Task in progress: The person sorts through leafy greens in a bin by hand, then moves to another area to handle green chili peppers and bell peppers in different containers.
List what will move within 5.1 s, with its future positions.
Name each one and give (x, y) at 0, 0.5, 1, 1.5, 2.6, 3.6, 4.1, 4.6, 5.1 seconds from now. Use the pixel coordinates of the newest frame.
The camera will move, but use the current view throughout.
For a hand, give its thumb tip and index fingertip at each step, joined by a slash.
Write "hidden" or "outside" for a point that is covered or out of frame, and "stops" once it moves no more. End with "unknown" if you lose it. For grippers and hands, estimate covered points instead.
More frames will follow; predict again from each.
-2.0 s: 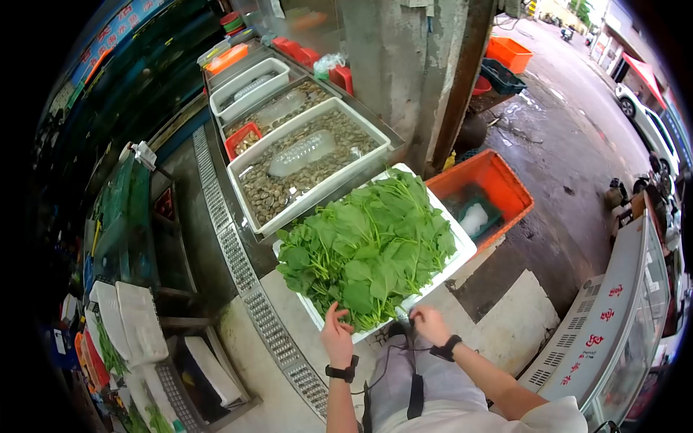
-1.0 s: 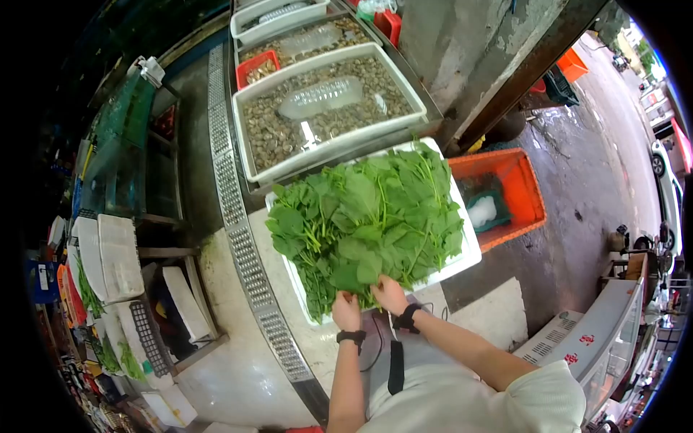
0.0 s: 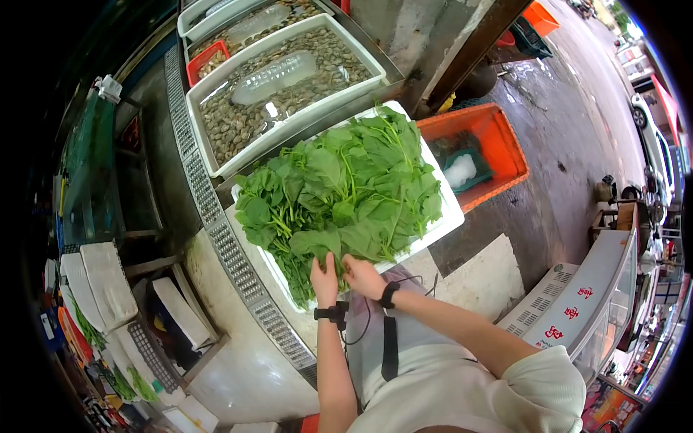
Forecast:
small leafy green sprig: hidden hidden hidden hidden hidden (392, 192) (377, 190) (373, 244) (376, 242)
left hand: (331, 253)/(322, 251) (325, 251)/(307, 243) (336, 261)/(314, 250) (340, 261)/(312, 253) (337, 258)/(309, 252) (388, 242)/(384, 233) (377, 251)/(379, 241) (357, 235)/(351, 226) (368, 236)/(362, 225)
right hand: (344, 274)/(344, 264) (383, 256)/(387, 245) (391, 247)/(394, 238) (394, 246)/(398, 249) (365, 261)/(372, 261) (398, 196)/(402, 203) (393, 189)/(391, 190) (387, 257)/(388, 255) (391, 253)/(391, 252)

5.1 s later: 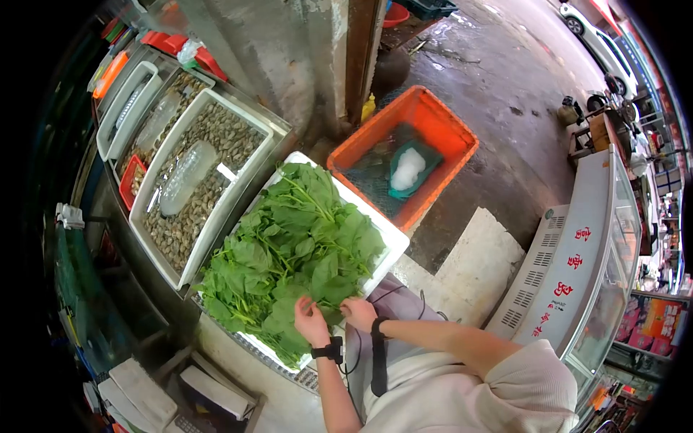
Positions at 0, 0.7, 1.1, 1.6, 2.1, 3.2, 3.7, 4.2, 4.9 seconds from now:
long-stemmed leafy sprig: (306, 193) (306, 193) (303, 191) (303, 191) (298, 180) (315, 283) (305, 274) stops
leafy green sprig: hidden hidden hidden hidden hidden (314, 189) (314, 189) (315, 188) (289, 183)
left hand: (314, 300)/(305, 292) (296, 300)/(293, 292) (282, 307)/(280, 299) (288, 307)/(288, 299) (289, 311)/(289, 304) (340, 304)/(330, 297) (348, 302)/(348, 282) (328, 313)/(321, 293) (300, 316)/(290, 303)
right hand: (344, 304)/(345, 302) (334, 211)/(338, 209) (320, 211)/(331, 214) (316, 213)/(323, 211) (314, 182)/(317, 182) (350, 300)/(353, 297) (356, 290)/(361, 287) (328, 214)/(339, 207) (323, 199)/(330, 195)

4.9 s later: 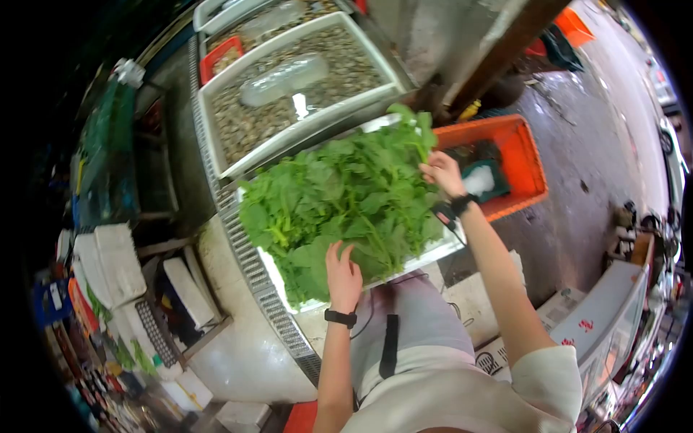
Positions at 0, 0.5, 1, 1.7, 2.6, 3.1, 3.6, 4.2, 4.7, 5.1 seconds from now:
leafy green sprig: (416, 134) (413, 217) (405, 205) (405, 202) hidden hidden hidden hidden hidden hidden
handful of leafy greens: (261, 214) (261, 214) (269, 203) (254, 181) (339, 251) (339, 254) (338, 245) (338, 245) (338, 245) hidden
large-leafed green sprig: hidden (334, 182) (334, 182) (334, 182) (334, 182) (334, 182) (334, 182) (334, 182) (333, 181) (341, 162)
left hand: (351, 259)/(348, 243) (303, 220)/(278, 227) (295, 213)/(277, 218) (268, 221)/(270, 219) (351, 274)/(365, 272) (349, 288)/(353, 297) (342, 280)/(332, 277) (327, 267)/(315, 265) (315, 234)/(317, 233) (323, 215)/(324, 209)
right hand: (433, 166)/(441, 167) (418, 258)/(424, 257) (412, 234)/(415, 236) (332, 216)/(331, 217) (357, 258)/(365, 231) (361, 256)/(367, 234) (352, 278)/(335, 267) (356, 220)/(356, 216) (350, 199)/(359, 201) (348, 182)/(351, 194)

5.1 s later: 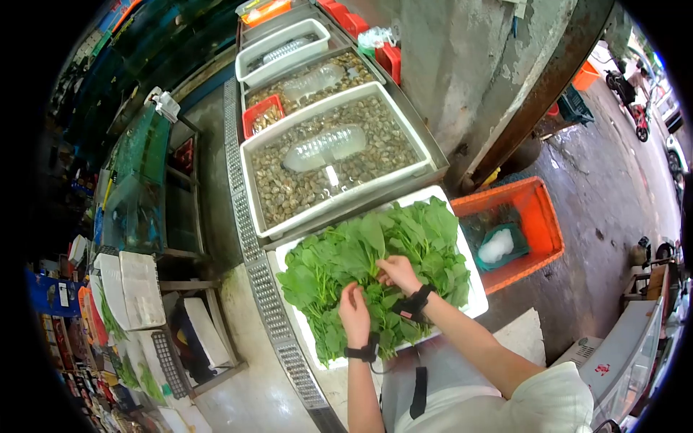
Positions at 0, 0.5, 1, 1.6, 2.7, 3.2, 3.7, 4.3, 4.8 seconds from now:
large-leafed green sprig: (370, 238) (422, 258) (432, 254) (389, 212) (427, 304) (448, 284) (448, 284) hidden hidden
thick-stemmed leafy sprig: hidden hidden hidden hidden hidden (393, 264) (398, 269) (370, 234) (407, 271)
left hand: (355, 287)/(355, 282) (356, 293)/(350, 285) (403, 257)/(395, 250) (399, 237)/(397, 235) (428, 327)/(419, 314) (385, 273)/(382, 267) (381, 259)/(377, 255) (379, 248)/(371, 242) (404, 320)/(392, 296)
right hand: (378, 257)/(379, 268) (437, 296)/(439, 307) (444, 289)/(445, 301) (420, 264)/(419, 257) (441, 327)/(448, 320) (407, 289)/(403, 286) (414, 289)/(407, 284) (411, 255)/(400, 253) (413, 299)/(412, 284)

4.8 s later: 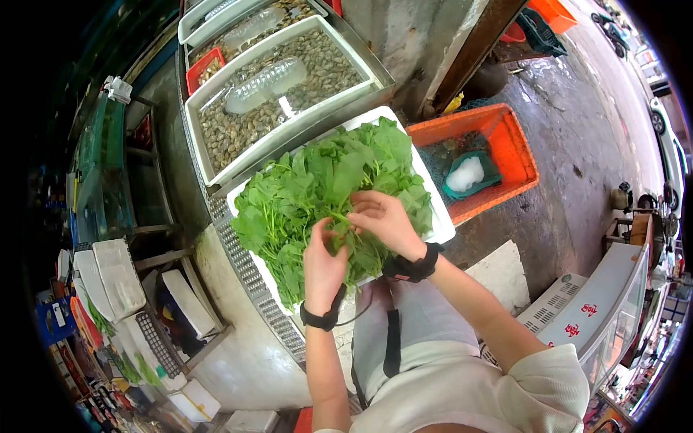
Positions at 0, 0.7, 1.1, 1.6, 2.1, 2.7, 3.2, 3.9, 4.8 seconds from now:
thick-stemmed leafy sprig: (344, 189) (385, 233) (379, 234) (379, 234) hidden hidden hidden hidden hidden
bunch of leafy green stems: hidden (355, 161) (355, 161) (348, 159) (355, 154) (355, 148) (361, 139) (317, 227) (353, 243)
left hand: (347, 246)/(330, 219) (366, 261)/(369, 245) (338, 262)/(339, 243) (316, 279)/(315, 268) (309, 279)/(308, 268) (309, 265)/(310, 256) (332, 204)/(338, 197) (315, 255)/(301, 240) (338, 260)/(309, 256)
right hand: (351, 218)/(349, 202) (385, 263)/(388, 260) (394, 205)/(395, 208) (351, 175)/(369, 178) (354, 171)/(364, 174) (351, 165)/(357, 169) (361, 158)/(369, 166) (342, 273)/(349, 256) (369, 272)/(376, 273)

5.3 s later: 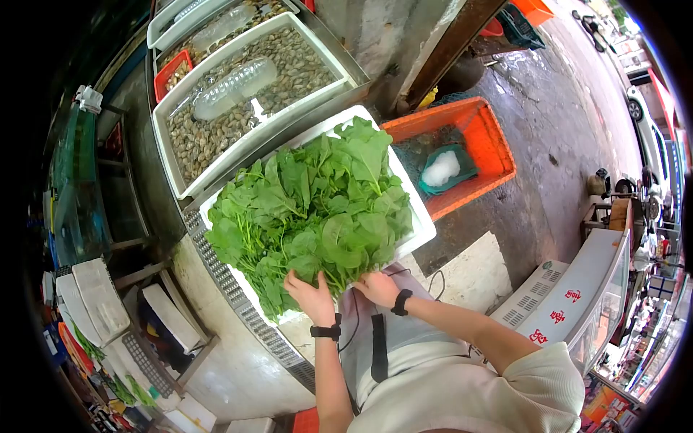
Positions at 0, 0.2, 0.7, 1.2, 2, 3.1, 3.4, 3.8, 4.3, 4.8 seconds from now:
sprig with pointed leaves: (368, 152) (368, 152) (367, 150) (371, 151) (408, 207) stops
sprig with large oval leaf: (295, 178) (295, 178) (295, 178) (295, 178) (295, 178) (286, 174) (276, 166) (295, 228) (338, 245) (320, 256)
left hand: (320, 272)/(293, 269) (322, 272)/(299, 266) (371, 279)/(356, 271) (362, 287)/(349, 271) (363, 265)/(347, 265) (244, 312)/(244, 306) (252, 274)/(254, 268) (275, 246)/(283, 232) (317, 265)/(312, 255) (241, 255)/(235, 249)
right hand: (355, 284)/(367, 285) (372, 246)/(382, 250) (371, 180)/(381, 178) (382, 173)/(386, 170) (417, 237)/(420, 231) (290, 207)/(296, 200) (283, 186)/(292, 183) (322, 262)/(321, 253) (341, 284)/(349, 278) (342, 276)/(347, 272)

